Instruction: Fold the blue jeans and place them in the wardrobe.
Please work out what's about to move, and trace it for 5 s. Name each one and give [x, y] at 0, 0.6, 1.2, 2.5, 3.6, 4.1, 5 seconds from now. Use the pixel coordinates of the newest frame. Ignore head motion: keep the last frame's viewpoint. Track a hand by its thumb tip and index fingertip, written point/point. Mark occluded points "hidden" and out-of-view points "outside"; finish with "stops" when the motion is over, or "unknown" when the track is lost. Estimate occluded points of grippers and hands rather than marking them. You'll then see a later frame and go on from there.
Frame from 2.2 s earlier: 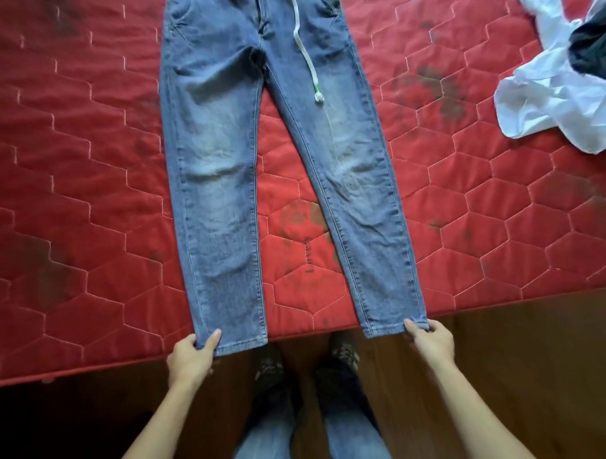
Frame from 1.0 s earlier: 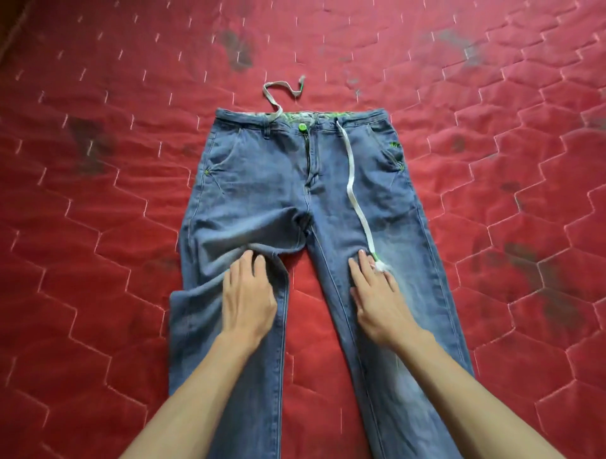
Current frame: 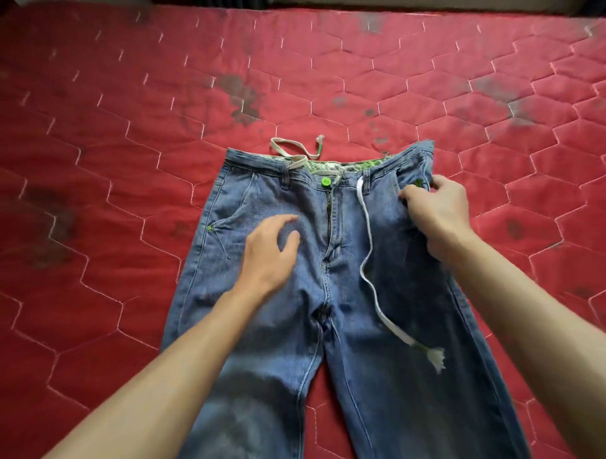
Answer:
blue jeans: [327, 317] [266, 360] [268, 438] outside outside outside outside
left hand: [296, 230]/[295, 217] [225, 264]/[218, 261] outside outside outside outside outside
right hand: [405, 193]/[404, 194] [327, 302]/[325, 275] outside outside outside outside outside

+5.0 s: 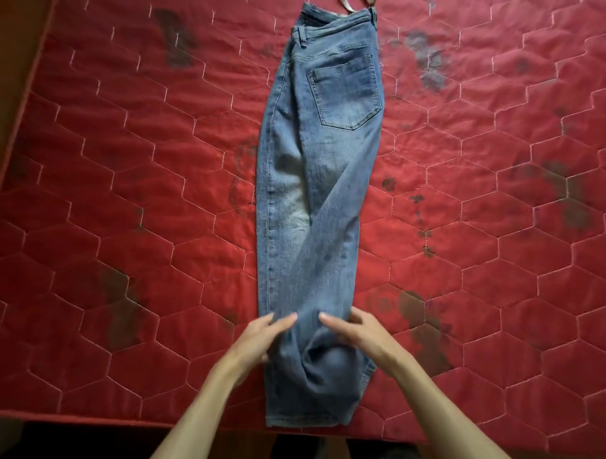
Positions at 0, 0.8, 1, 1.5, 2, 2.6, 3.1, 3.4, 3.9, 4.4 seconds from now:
blue jeans: [317, 203] [296, 180] [313, 208] [315, 219] [315, 210] [324, 207] [315, 191] [316, 177] [321, 155] [322, 155]
left hand: [300, 317]/[302, 320] [250, 322]/[265, 293] [285, 397]/[291, 389] [292, 420]/[295, 412] [277, 362]/[276, 349] [317, 195]/[308, 206] [278, 151]/[280, 148] [286, 109]/[292, 123] [298, 52]/[301, 55] [290, 47]/[296, 42]
right hand: [320, 319]/[320, 315] [296, 292]/[293, 274] [331, 343]/[331, 336] [333, 395]/[329, 377] [342, 355]/[350, 336] [373, 223]/[353, 227] [373, 178]/[363, 180] [356, 130]/[343, 160] [360, 148]/[363, 149] [367, 121]/[351, 117]

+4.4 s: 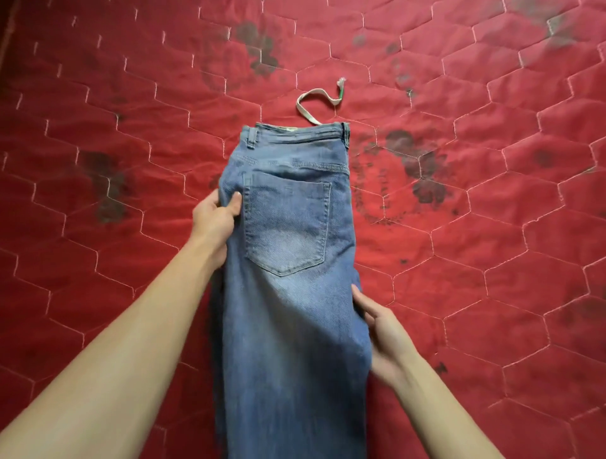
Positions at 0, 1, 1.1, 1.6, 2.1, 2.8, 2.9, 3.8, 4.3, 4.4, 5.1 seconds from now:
blue jeans: [294, 350] [291, 338] [291, 340] [302, 312] [301, 331] [310, 362] [308, 363] [303, 458] outside outside [296, 453]
left hand: [241, 195]/[246, 192] [293, 200]/[280, 168] [307, 210]/[298, 180] [307, 178]/[293, 150] [309, 199]/[292, 173] [266, 452]/[240, 431] outside outside outside outside outside
right hand: [350, 289]/[328, 286] [369, 277]/[374, 262] [348, 274]/[360, 262] [364, 222]/[372, 218] [314, 303]/[325, 267] outside/[377, 418] outside/[367, 455] outside outside outside outside

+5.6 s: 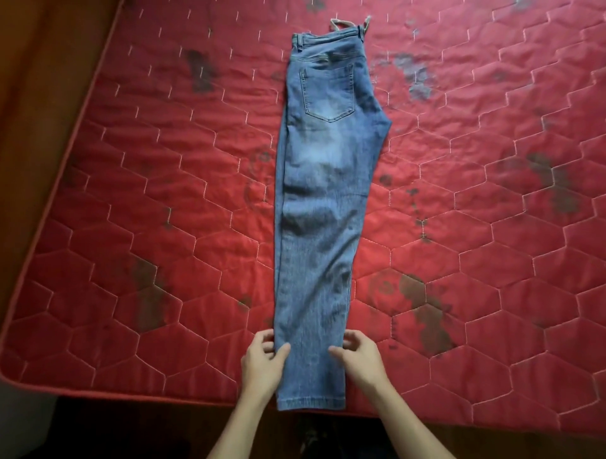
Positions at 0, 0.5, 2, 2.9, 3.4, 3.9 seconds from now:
blue jeans: [327, 199] [327, 197] [328, 145] [328, 148] [327, 165] [325, 174]
left hand: [289, 347]/[279, 335] [304, 220]/[300, 228] [305, 66]/[296, 68] [290, 184]/[285, 195] [293, 284]/[288, 306] [275, 320]/[271, 319]
right hand: [331, 353]/[334, 338] [341, 230]/[337, 227] [365, 70]/[371, 68] [340, 218]/[358, 213] [329, 319]/[342, 325] [311, 342]/[327, 349]

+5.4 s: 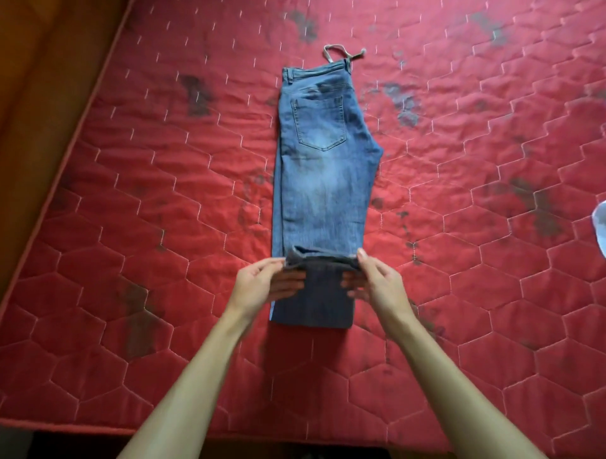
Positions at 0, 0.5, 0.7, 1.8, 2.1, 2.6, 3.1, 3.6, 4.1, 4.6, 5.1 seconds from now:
blue jeans: [322, 203] [324, 189] [326, 184] [324, 191] [326, 147] [323, 146] [320, 179] [323, 187] [321, 189] [314, 171] [314, 183]
left hand: [281, 265]/[293, 262] [298, 284]/[293, 277] [316, 284]/[293, 274] [292, 295]/[282, 282] [273, 225]/[290, 224] [290, 205]/[274, 198] [284, 247]/[264, 232] [299, 248]/[289, 224] [288, 247]/[280, 235] [267, 189]/[275, 210] [288, 201]/[273, 210]
right hand: [357, 254]/[347, 260] [334, 300]/[343, 291] [337, 295]/[341, 275] [347, 302]/[352, 281] [356, 203]/[343, 216] [343, 208]/[361, 201] [351, 259]/[360, 226] [348, 254]/[356, 233] [346, 264]/[360, 236] [362, 174]/[347, 198] [336, 210]/[361, 201]

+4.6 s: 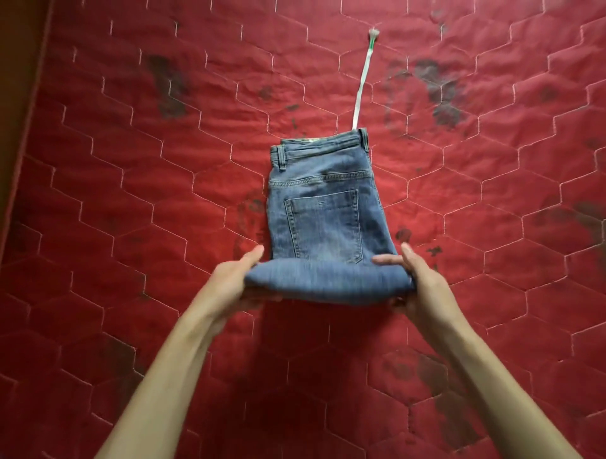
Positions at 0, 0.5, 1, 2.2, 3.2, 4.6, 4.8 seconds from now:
blue jeans: [327, 227] [324, 216] [329, 303] [318, 229] [318, 264] hidden hidden
left hand: [264, 249]/[276, 277] [292, 244]/[274, 252] [284, 312]/[263, 318] [309, 234]/[306, 204] [297, 253]/[273, 275] unknown
right hand: [395, 243]/[372, 267] [353, 254]/[383, 238] [370, 324]/[393, 297] [318, 227]/[325, 195] [355, 262]/[372, 272] unknown

